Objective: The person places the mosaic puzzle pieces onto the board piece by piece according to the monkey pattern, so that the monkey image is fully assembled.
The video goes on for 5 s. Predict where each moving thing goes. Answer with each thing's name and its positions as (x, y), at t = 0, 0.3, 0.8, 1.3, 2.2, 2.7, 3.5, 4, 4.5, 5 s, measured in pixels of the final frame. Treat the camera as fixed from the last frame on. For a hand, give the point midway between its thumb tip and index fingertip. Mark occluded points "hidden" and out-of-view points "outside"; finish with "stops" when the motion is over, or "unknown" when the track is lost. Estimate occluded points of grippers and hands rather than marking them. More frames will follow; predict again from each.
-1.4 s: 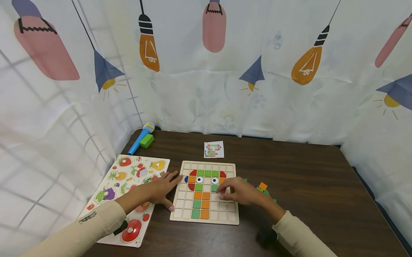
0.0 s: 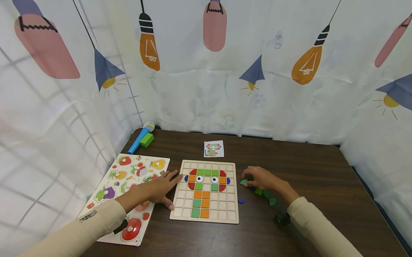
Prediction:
green quarter-circle tile: (244, 183) (244, 184) (244, 183) (228, 192) (214, 203) stops
right hand: (238, 185) (237, 187) (235, 187) (218, 198) (206, 207) (210, 208) (210, 209) (217, 207) (241, 193) (256, 188)

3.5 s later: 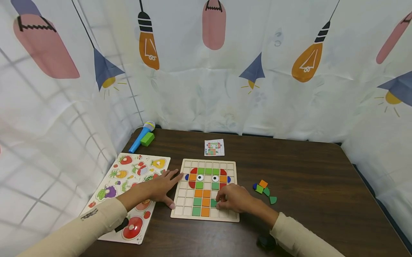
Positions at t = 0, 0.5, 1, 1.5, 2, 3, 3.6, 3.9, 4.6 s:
lime green square tile: (259, 189) (259, 189) (259, 189) (259, 189) (260, 189) (255, 187) (225, 190) (212, 189) (192, 198)
right hand: (210, 208) (217, 205) (242, 191) (257, 186) (255, 190) (247, 189) (217, 193) (203, 193) (185, 201)

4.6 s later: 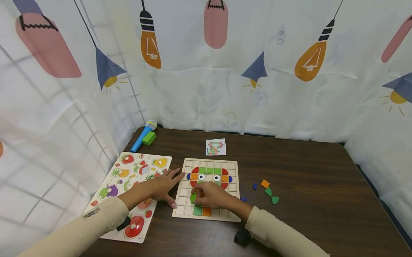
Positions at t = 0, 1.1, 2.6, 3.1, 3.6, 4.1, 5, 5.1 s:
green quarter-circle tile: (275, 200) (275, 200) hidden (275, 200) (274, 202) (274, 204) (257, 202) (255, 201)
right hand: (186, 201) (184, 204) (261, 198) (268, 203) (267, 205) (266, 208) (253, 208) (249, 208)

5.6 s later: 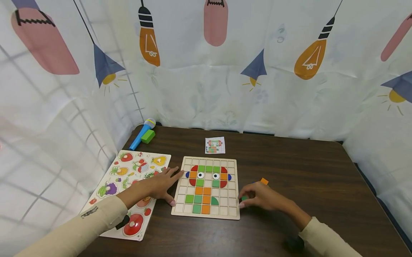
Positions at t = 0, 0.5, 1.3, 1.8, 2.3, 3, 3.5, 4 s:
green quarter-circle tile: (245, 198) (227, 197) (201, 193) (193, 190) stops
right hand: (233, 205) (218, 203) (194, 196) (185, 193) (184, 193) (197, 189) (234, 187) (258, 184)

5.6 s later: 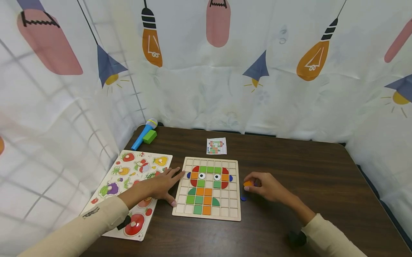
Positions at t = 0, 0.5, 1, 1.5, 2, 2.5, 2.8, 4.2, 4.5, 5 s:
orange square tile: (248, 184) (213, 200) (191, 209) stops
green quarter-circle tile: (268, 191) (268, 191) (268, 191) (268, 191) (268, 191) (268, 191) (268, 191) (270, 191) (270, 193) (260, 192)
right hand: (239, 188) (206, 202) (183, 214) (182, 214) (182, 212) (189, 208) (205, 205) (263, 195) (262, 198) (249, 199)

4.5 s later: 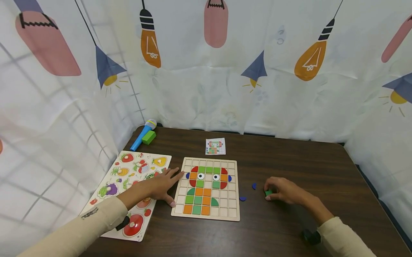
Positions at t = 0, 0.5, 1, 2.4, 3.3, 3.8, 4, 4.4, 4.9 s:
green quarter-circle tile: (268, 193) (258, 192) (231, 198) (181, 208) stops
right hand: (261, 197) (248, 199) (222, 203) (176, 212) (175, 210) (205, 195) (222, 191) (247, 187) (250, 190)

